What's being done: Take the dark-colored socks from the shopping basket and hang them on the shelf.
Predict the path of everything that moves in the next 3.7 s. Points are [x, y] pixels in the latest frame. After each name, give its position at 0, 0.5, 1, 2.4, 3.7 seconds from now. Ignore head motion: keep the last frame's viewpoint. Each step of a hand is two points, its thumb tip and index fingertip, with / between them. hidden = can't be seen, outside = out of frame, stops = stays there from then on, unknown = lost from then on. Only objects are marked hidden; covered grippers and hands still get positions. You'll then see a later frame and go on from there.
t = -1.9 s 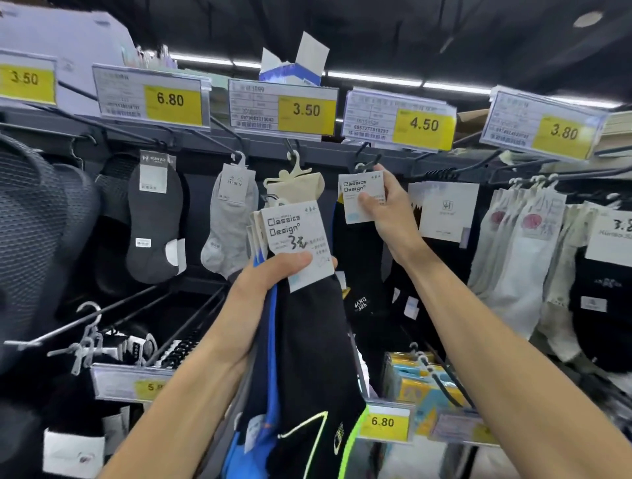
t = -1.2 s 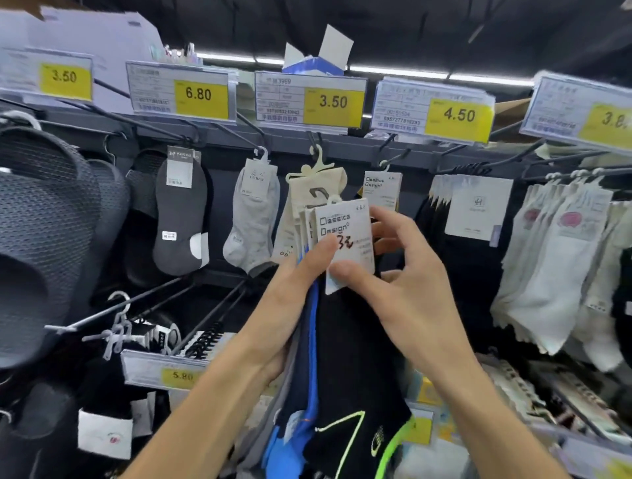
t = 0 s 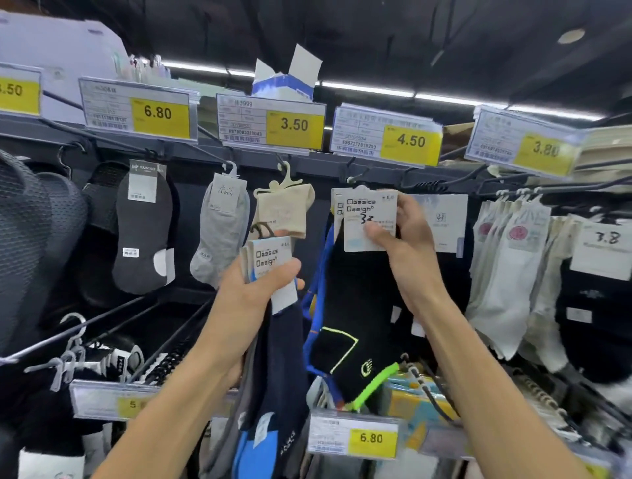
black socks with neon green trim: [357, 296] [347, 296] [346, 295] [350, 203] hidden
navy socks bundle with blue heel: [276, 360] [301, 321] [301, 314] [325, 318] [402, 329]
pale pink ankle socks: hidden hidden hidden [333, 210] outside
light blue ankle socks: hidden hidden hidden [339, 158] outside
left hand: [295, 263]/[295, 248] [347, 244]/[341, 216] [353, 238]/[349, 219] [358, 268]/[367, 238] [569, 461]/[586, 428]
right hand: [367, 224]/[375, 194] [365, 212]/[364, 201] [370, 199]/[371, 202] [345, 243]/[348, 226] [580, 447]/[561, 406]

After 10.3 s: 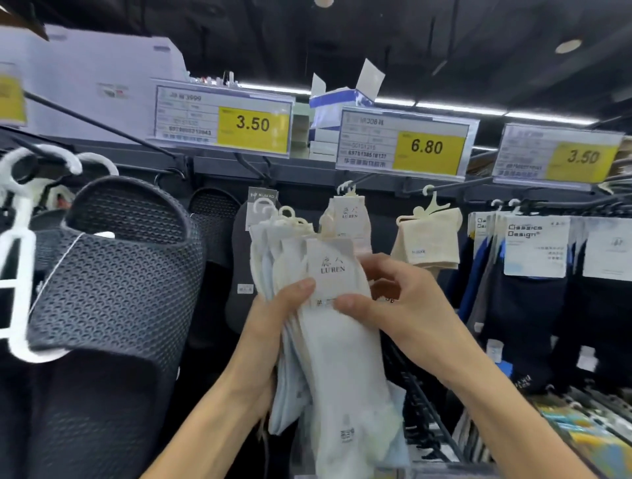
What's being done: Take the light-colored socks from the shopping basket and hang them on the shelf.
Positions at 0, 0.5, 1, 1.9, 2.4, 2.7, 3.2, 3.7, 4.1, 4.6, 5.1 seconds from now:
white ankle socks: [344, 356] [354, 361] [378, 277] [334, 222] [334, 222] [334, 222] hidden hidden hidden hidden hidden
light blue ankle socks: [288, 370] [290, 354] [325, 353] [326, 360] [346, 355] [356, 323] [357, 267] [323, 263] stops
cream and pink ankle socks bundle: [265, 257] [262, 253] [256, 264] [268, 263] [276, 278] [288, 304] [303, 320] [308, 323] [319, 330] [371, 265] [359, 267]
left hand: [316, 283]/[329, 268] [318, 277]/[323, 259] [305, 276]/[317, 271] [313, 275]/[323, 262] [308, 264]/[329, 257] [296, 260]/[323, 264] [306, 277]/[314, 268] [316, 286]/[319, 274] [324, 280]/[333, 272] [342, 314]/[345, 341] [357, 343]/[367, 371]
right hand: [334, 300]/[338, 266] [353, 291]/[349, 266] [381, 235]/[383, 218] [327, 277]/[328, 245] [343, 293]/[339, 264] [369, 259]/[361, 243] [358, 228]/[358, 194] [370, 226]/[374, 198] [326, 272]/[326, 239] [382, 202]/[384, 177] [370, 219]/[368, 183]

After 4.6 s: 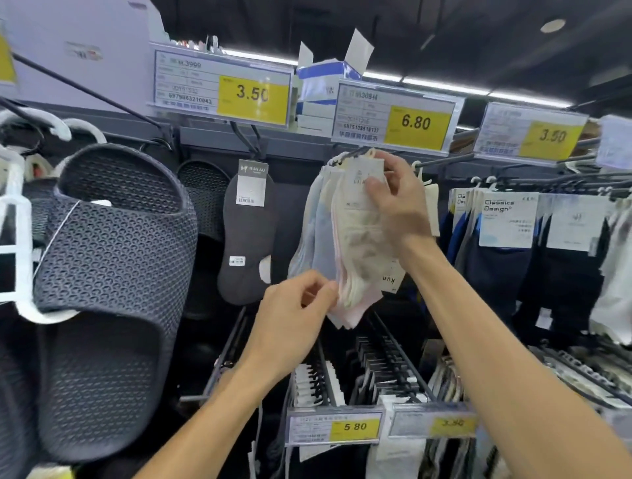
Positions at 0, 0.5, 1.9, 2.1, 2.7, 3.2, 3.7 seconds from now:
left hand: [332, 280]/[336, 305] [346, 306]/[354, 331] outside outside outside outside outside
right hand: [371, 176]/[373, 152] [359, 193]/[357, 158] unknown

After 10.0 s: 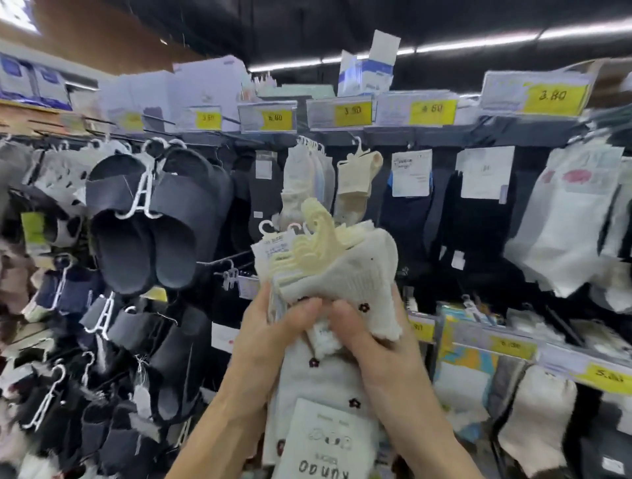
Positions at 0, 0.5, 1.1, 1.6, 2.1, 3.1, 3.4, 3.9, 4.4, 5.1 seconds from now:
flower-patterned light socks bundle: [331, 356] [218, 232] [241, 233] [326, 182] [326, 186] [245, 167] [245, 167] hidden hidden hidden
cream Kunao crew socks: [327, 388] [214, 229] [248, 207] [223, 235] [218, 232] [256, 230] [329, 198] [333, 188] [261, 164] [261, 164]
white flower-patterned sock pair: hidden hidden hidden hidden hidden [254, 224] [261, 209] [265, 214] [271, 218] [286, 241]
pale pink and white socks bundle: [275, 252] [244, 201] [262, 207] [274, 268] [267, 263] [241, 199] [246, 247] [248, 250] [252, 245] [232, 243]
left hand: [316, 319]/[319, 281] [266, 226]/[279, 210] [280, 216]/[297, 214] [238, 211]/[267, 222] [247, 214]/[261, 218] [253, 209]/[253, 224] [249, 205]/[249, 218] [258, 217]/[253, 216] [272, 230]/[263, 207] [233, 209]/[282, 211]
right hand: [326, 305]/[335, 272] [271, 218]/[281, 189] [283, 208]/[293, 195] [349, 149]/[367, 131] [346, 158]/[370, 135] [302, 199]/[312, 187] [371, 163]/[368, 146] [354, 158]/[361, 136] [282, 200]/[276, 201] [289, 178]/[285, 185]

